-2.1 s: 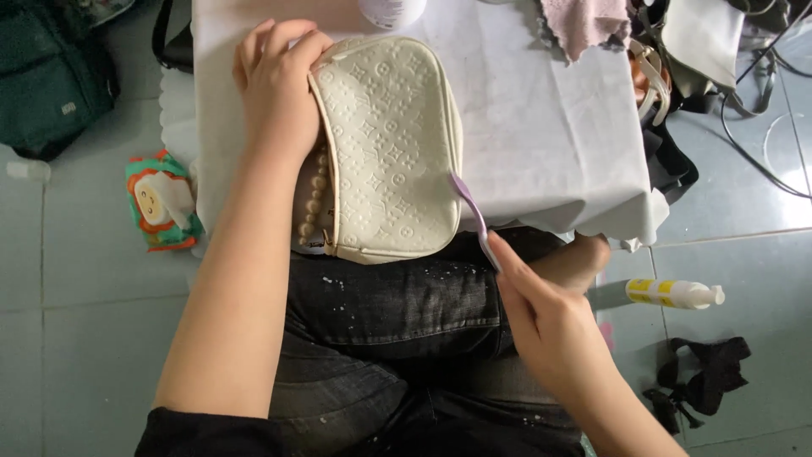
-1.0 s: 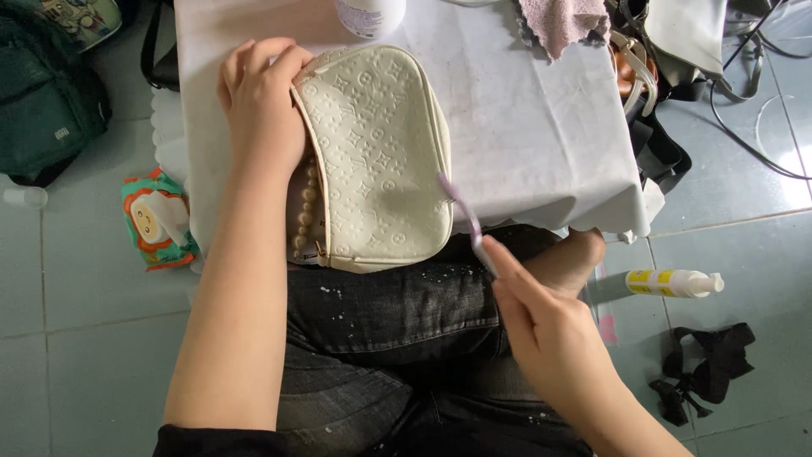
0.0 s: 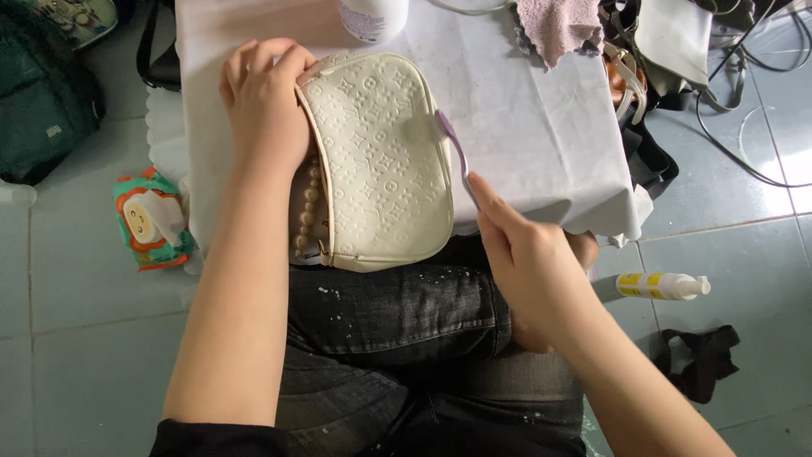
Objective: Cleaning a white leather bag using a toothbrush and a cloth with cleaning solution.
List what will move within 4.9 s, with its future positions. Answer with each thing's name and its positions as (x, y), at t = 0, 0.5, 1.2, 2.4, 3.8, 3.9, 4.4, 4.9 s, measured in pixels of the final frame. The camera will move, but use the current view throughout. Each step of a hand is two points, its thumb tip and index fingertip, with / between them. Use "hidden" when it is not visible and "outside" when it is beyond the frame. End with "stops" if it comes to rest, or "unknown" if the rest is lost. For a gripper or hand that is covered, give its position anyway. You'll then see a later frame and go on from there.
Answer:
purple toothbrush: (463, 160) (481, 227) (460, 146) (456, 155) (465, 205) (476, 224) (457, 173) (464, 179)
right hand: (491, 227)/(476, 183) (510, 302)/(493, 250) (486, 211)/(471, 169) (481, 224)/(466, 183) (484, 276)/(470, 232) (495, 299)/(483, 251) (481, 238)/(468, 195) (488, 253)/(474, 201)

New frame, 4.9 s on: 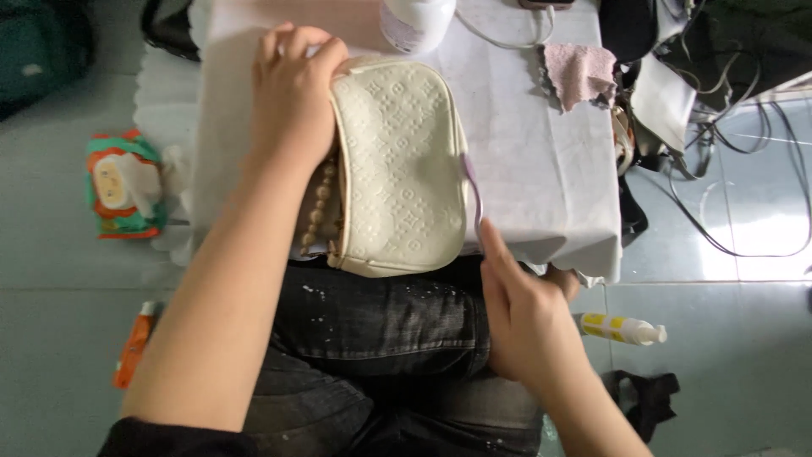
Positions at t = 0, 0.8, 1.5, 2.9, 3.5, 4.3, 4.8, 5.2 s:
purple toothbrush: (480, 203) (520, 258) (490, 188) (476, 144) (486, 228) (480, 161) (488, 228) (472, 178)
white embossed leather bag: (400, 168) (403, 169) (398, 176) (385, 172) stops
left hand: (341, 63)/(343, 67) (345, 71)/(350, 70) (347, 83)/(348, 79) (344, 78)/(345, 73) (340, 73)/(339, 73) (330, 69)/(331, 76) (331, 69)/(331, 76) (334, 77)/(338, 79)
right hand: (493, 276)/(486, 226) (527, 335)/(526, 283) (508, 254)/(496, 209) (490, 209)/(482, 167) (498, 305)/(495, 248) (493, 224)/(487, 180) (500, 300)/(499, 247) (484, 240)/(482, 195)

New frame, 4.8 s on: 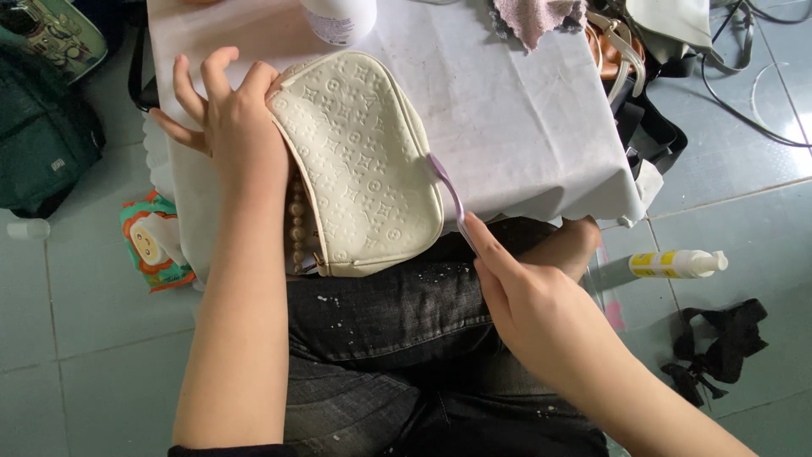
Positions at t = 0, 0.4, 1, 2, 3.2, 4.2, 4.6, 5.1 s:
purple toothbrush: (458, 204) (427, 156) (444, 177) (425, 127) (420, 127) (415, 112) (435, 163) (460, 216)
left hand: (275, 84)/(278, 91) (278, 92)/(284, 92) (281, 84)/(280, 90) (280, 88)/(281, 91) (277, 95)/(278, 95) stops
right hand: (487, 279)/(476, 221) (456, 218)/(445, 170) (472, 251)/(464, 199) (457, 195)/(442, 144) (449, 191)/(437, 146) (444, 165)/(429, 132) (466, 229)/(454, 179) (492, 281)/(475, 229)

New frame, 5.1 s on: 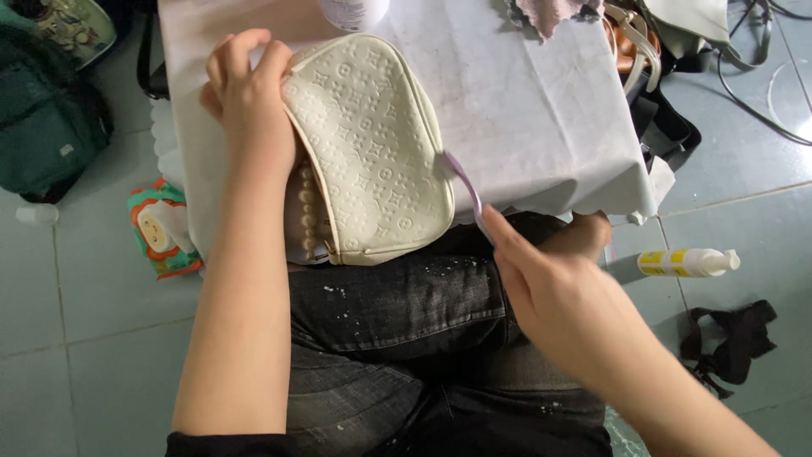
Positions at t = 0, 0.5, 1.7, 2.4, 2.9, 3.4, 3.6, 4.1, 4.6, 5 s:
purple toothbrush: (476, 199) (436, 119) (464, 164) (433, 95) (478, 190) (422, 75) (432, 95) (481, 200) (435, 111) (441, 79)
left hand: (292, 72)/(293, 69) (282, 74)/(285, 66) (290, 69)/(291, 66) (295, 73)/(295, 73) (294, 67)/(295, 66) (297, 74)/(297, 64) (292, 68)/(291, 68) (293, 68)/(295, 65) (308, 66)/(304, 53) (304, 68)/(302, 62)
right hand: (506, 266)/(490, 213) (463, 185)/(452, 138) (490, 235)/(481, 180) (458, 158)/(445, 117) (507, 269)/(493, 210) (452, 133)/(433, 95) (456, 160)/(444, 113) (509, 277)/(497, 216) (472, 161)/(462, 130) (469, 129)/(439, 66)

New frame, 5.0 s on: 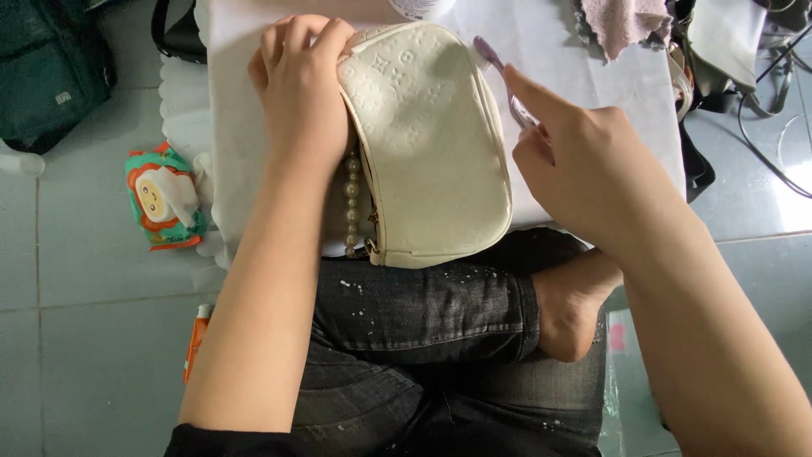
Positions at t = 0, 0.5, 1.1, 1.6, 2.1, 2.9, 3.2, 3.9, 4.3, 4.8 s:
purple toothbrush: (510, 86) (509, 120) (522, 166) (512, 127) (534, 227) (503, 137) (511, 181) (490, 85) (503, 146) (516, 191)
white embossed leather bag: (426, 145) (423, 144) (421, 147) (421, 145) (417, 140) (411, 142) stops
left hand: (354, 54)/(353, 49) (347, 53)/(349, 47) (351, 58)/(355, 51) (338, 59)/(349, 48) (346, 52)/(347, 43) (348, 52)/(348, 44) (344, 52)/(345, 43) (351, 55)/(352, 48) (344, 54)/(348, 49) (341, 52)/(346, 49)
right hand: (533, 142)/(509, 72) (525, 190)/(509, 122) (539, 229)/(522, 162) (522, 190)/(512, 123) (545, 296)/(535, 224) (508, 206)/(503, 137) (523, 247)/(515, 178) (504, 145)/(490, 93) (511, 216)/(503, 146) (527, 256)/(515, 192)

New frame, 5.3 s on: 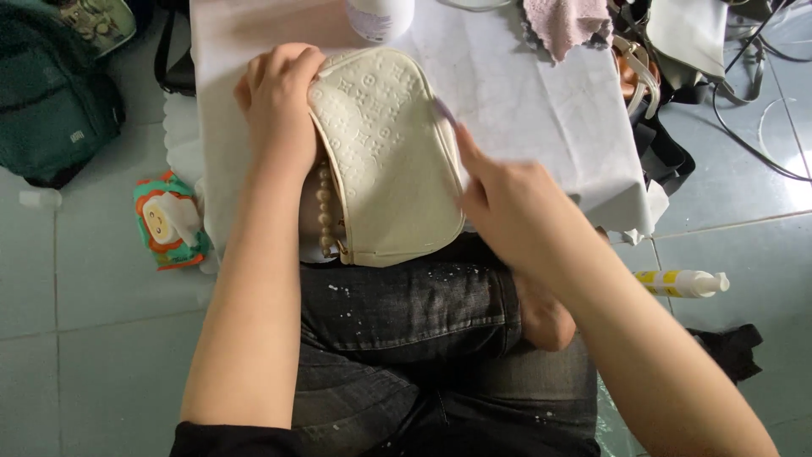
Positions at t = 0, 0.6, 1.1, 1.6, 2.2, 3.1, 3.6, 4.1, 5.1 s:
purple toothbrush: (462, 132) (466, 157) (473, 170) (459, 132) (480, 199) (484, 199) (478, 213) (422, 92) (457, 181)
right hand: (478, 191)/(460, 126) (479, 221)/(464, 159) (492, 228)/(474, 168) (471, 194)/(456, 133) (498, 257)/(480, 202) (500, 263)/(482, 203) (503, 276)/(481, 210) (448, 141)/(428, 87) (479, 234)/(461, 176)

